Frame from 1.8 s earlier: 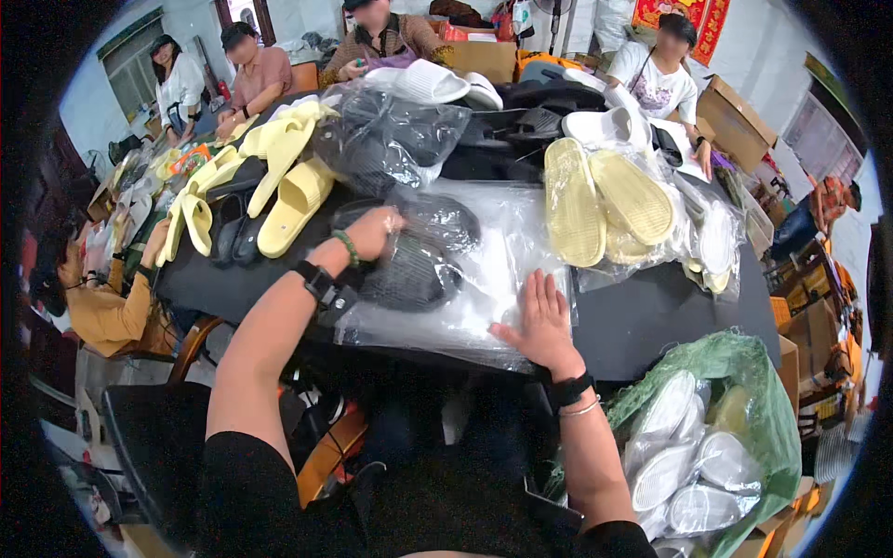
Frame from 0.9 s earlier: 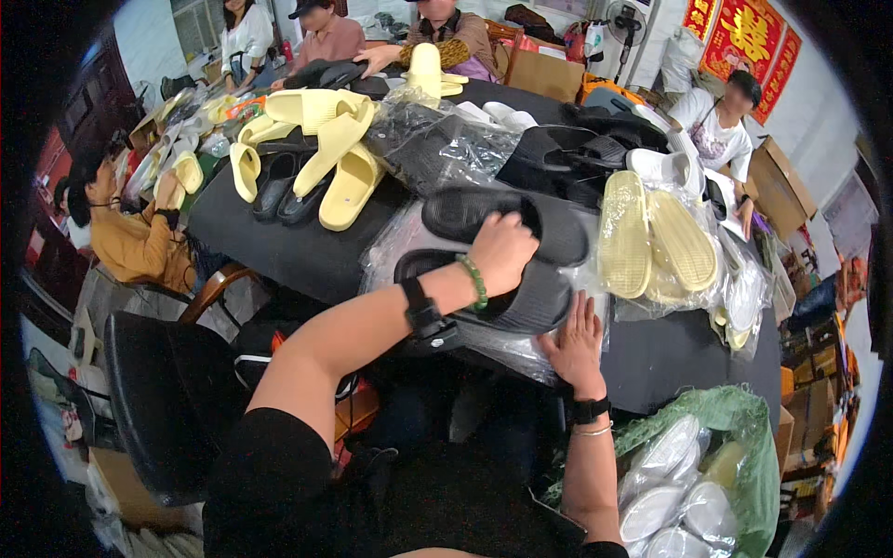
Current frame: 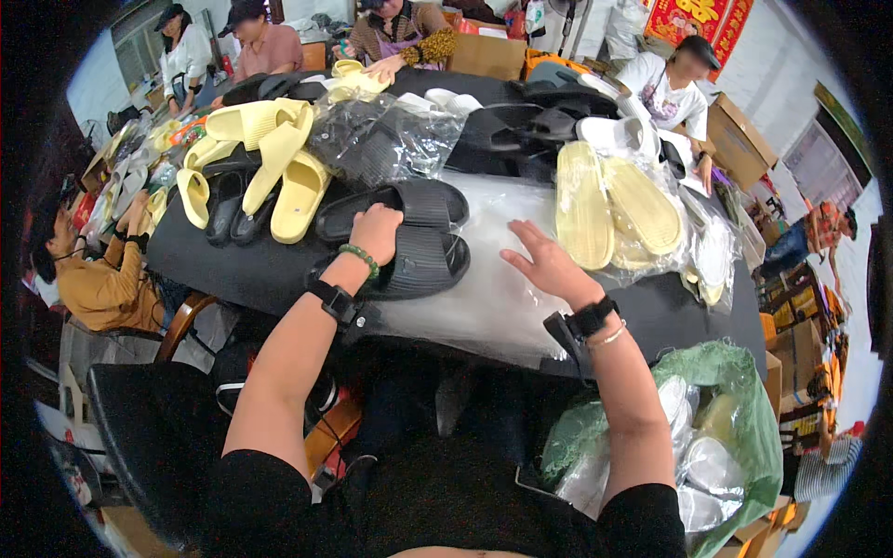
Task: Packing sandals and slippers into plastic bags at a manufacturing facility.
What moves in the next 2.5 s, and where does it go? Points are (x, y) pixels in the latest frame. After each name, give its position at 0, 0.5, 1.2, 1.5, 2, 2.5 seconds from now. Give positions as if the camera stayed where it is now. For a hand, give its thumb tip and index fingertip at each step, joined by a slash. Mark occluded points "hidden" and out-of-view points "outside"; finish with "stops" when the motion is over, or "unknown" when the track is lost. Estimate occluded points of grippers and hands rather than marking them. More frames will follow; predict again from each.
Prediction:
pair of black slides: (398, 240) (392, 240) (253, 100) (258, 112) stops
pair of black slides: (381, 139) (381, 139) (381, 139) (396, 133) (387, 130) (381, 48)
clear plastic bag: (385, 141) (385, 141) (385, 141) (403, 136) (395, 130) (399, 49)
left hand: (394, 231)/(399, 228) (398, 238)/(403, 231) (239, 84)/(236, 75) (392, 161)/(412, 143) (401, 163)/(417, 149) (389, 64)/(430, 24)
right hand: (515, 254)/(521, 228) (520, 297)/(532, 244) (512, 314)/(529, 275) (516, 313)/(534, 275) (517, 314)/(533, 275) (510, 312)/(528, 275)

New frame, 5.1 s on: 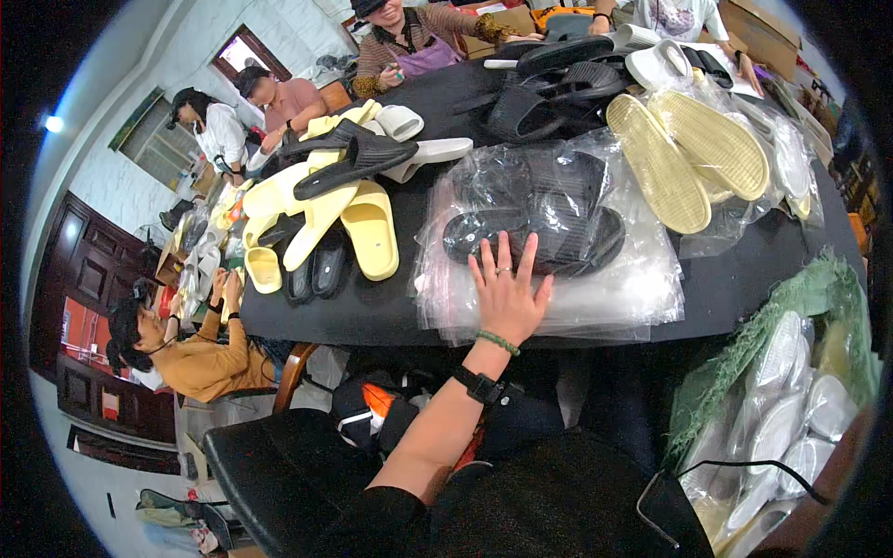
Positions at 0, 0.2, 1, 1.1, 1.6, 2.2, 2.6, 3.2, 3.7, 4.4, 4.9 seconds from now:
pair of black slides: (537, 106) (537, 106) (537, 106) (537, 106) (537, 106) (537, 106) (537, 106) (554, 81) outside (429, 66) (429, 66)
left hand: (560, 275)/(549, 229) (539, 283)/(529, 234) (539, 280)/(527, 232) (543, 279)/(531, 231) (539, 281)/(528, 233) (538, 283)/(523, 235) (557, 188)/(537, 146) (536, 73)/(531, 58) outside (433, 136)/(411, 131) (415, 192)/(406, 188)
right hand: (843, 362)/(845, 347) (806, 321)/(803, 278) (795, 376)/(795, 361) (794, 384)/(795, 369) (782, 396)/(784, 381) (778, 194)/(771, 147) (578, 286)/(585, 217) (574, 288)/(586, 220) (577, 291)/(588, 223) (572, 290)/(582, 221) (592, 282)/(591, 217)

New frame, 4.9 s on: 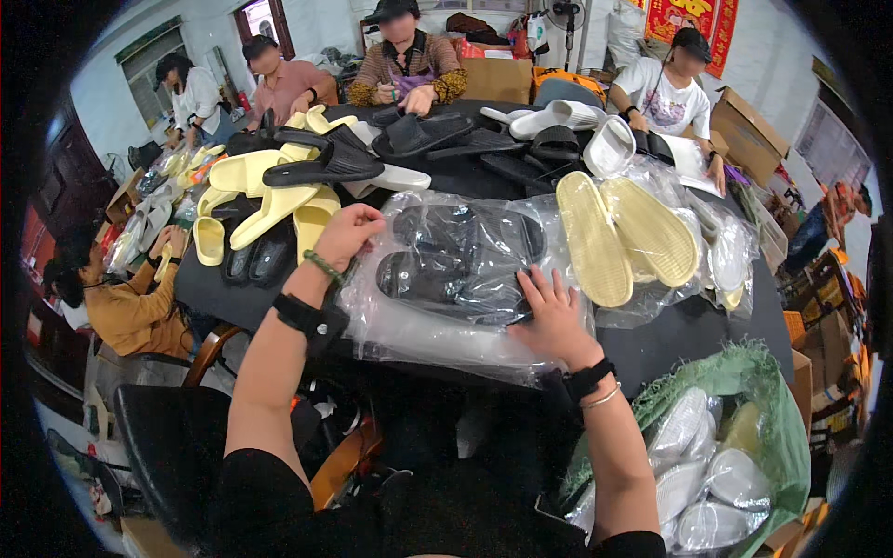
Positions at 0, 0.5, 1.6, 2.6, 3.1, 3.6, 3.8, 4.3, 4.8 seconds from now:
left hand: (385, 226)/(382, 222) (402, 190)/(395, 214) (363, 213)/(345, 196) (354, 443)/(343, 437) stops
right hand: (516, 331)/(525, 274) (552, 299)/(577, 259) (543, 271)/(563, 238) (540, 299)/(558, 267) (538, 299)/(557, 268) (534, 301)/(553, 270) (533, 300)/(552, 269) (535, 301)/(552, 270) (542, 297)/(556, 268)

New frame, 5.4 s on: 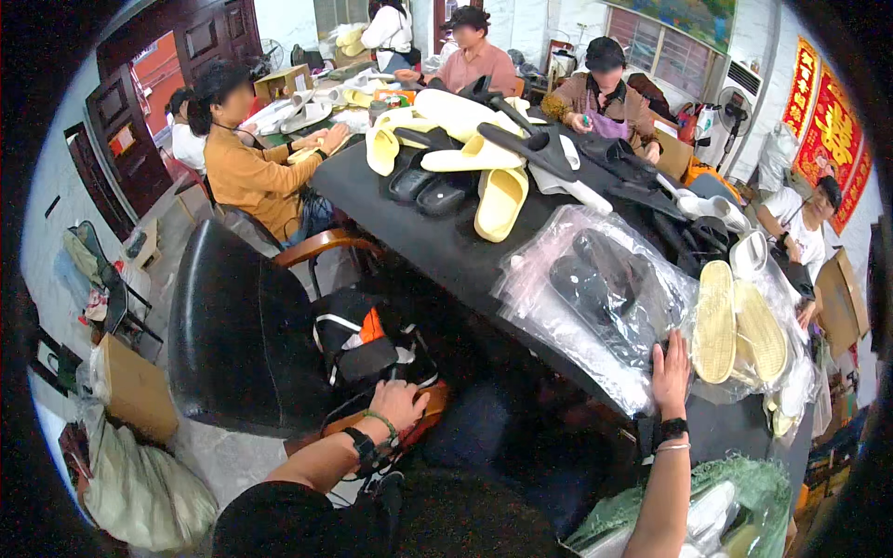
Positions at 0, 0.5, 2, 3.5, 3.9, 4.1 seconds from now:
pair of black slides: (614, 293) (614, 293) (605, 281) (526, 184) (628, 172) (604, 272)
clear plastic bag: (613, 289) (613, 289) (610, 272) (626, 276) (627, 290) (627, 290)
left hand: (426, 396)/(412, 395) (421, 383)/(414, 372) (601, 283)/(628, 265) (499, 190)/(498, 185) (581, 170)/(569, 166) (613, 274)/(604, 268)

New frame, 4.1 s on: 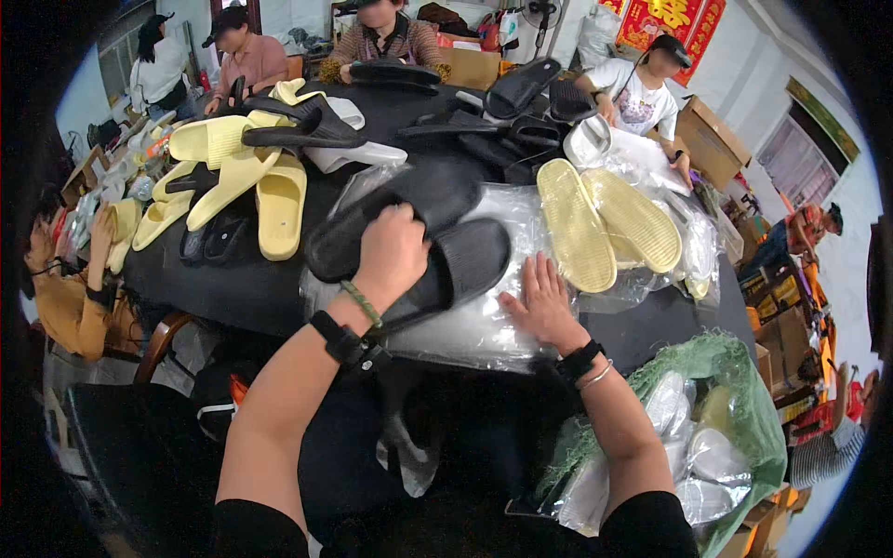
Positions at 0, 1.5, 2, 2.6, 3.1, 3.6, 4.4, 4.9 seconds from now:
pair of black slides: (412, 244) (398, 252) (399, 242) (415, 264) (417, 262) (395, 249) (385, 248) (404, 267)
left hand: (426, 239)/(413, 237) (404, 245)/(392, 239) (398, 228)/(382, 224) (416, 234)/(398, 233) (434, 254)/(412, 241) (407, 231)/(390, 232) (403, 226)/(384, 229) (430, 262)/(411, 255)
right hand: (505, 297)/(534, 258) (498, 314)/(524, 262) (496, 314)/(523, 263) unknown

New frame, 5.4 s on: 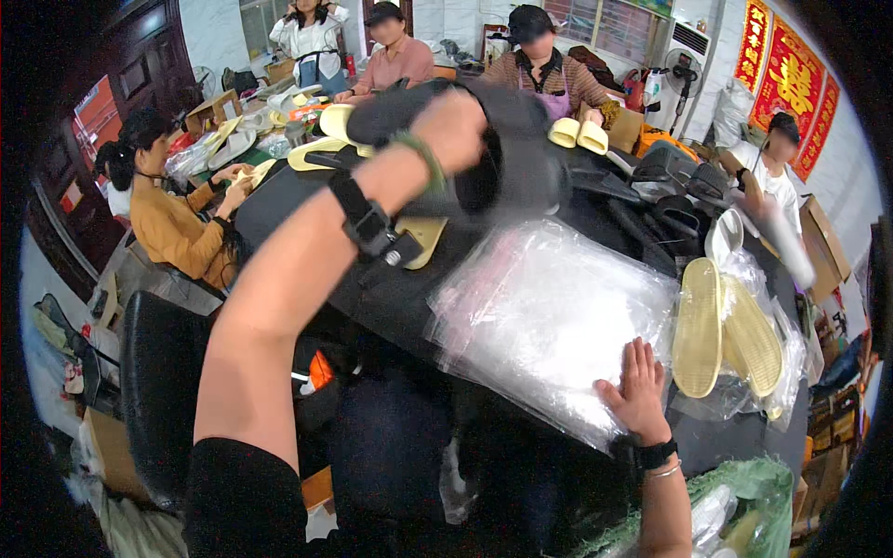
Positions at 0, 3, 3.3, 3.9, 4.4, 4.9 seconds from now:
pair of black slides: (460, 146) hidden (378, 115) stops
bagged pair of yellow slides: (724, 329) (724, 329) (724, 329) (724, 329) (723, 332) (794, 297)
right hand: (600, 384)/(634, 345) outside (475, 521)/(463, 524) (736, 362)/(745, 351) (766, 367)/(761, 371) (847, 277)/(847, 269)

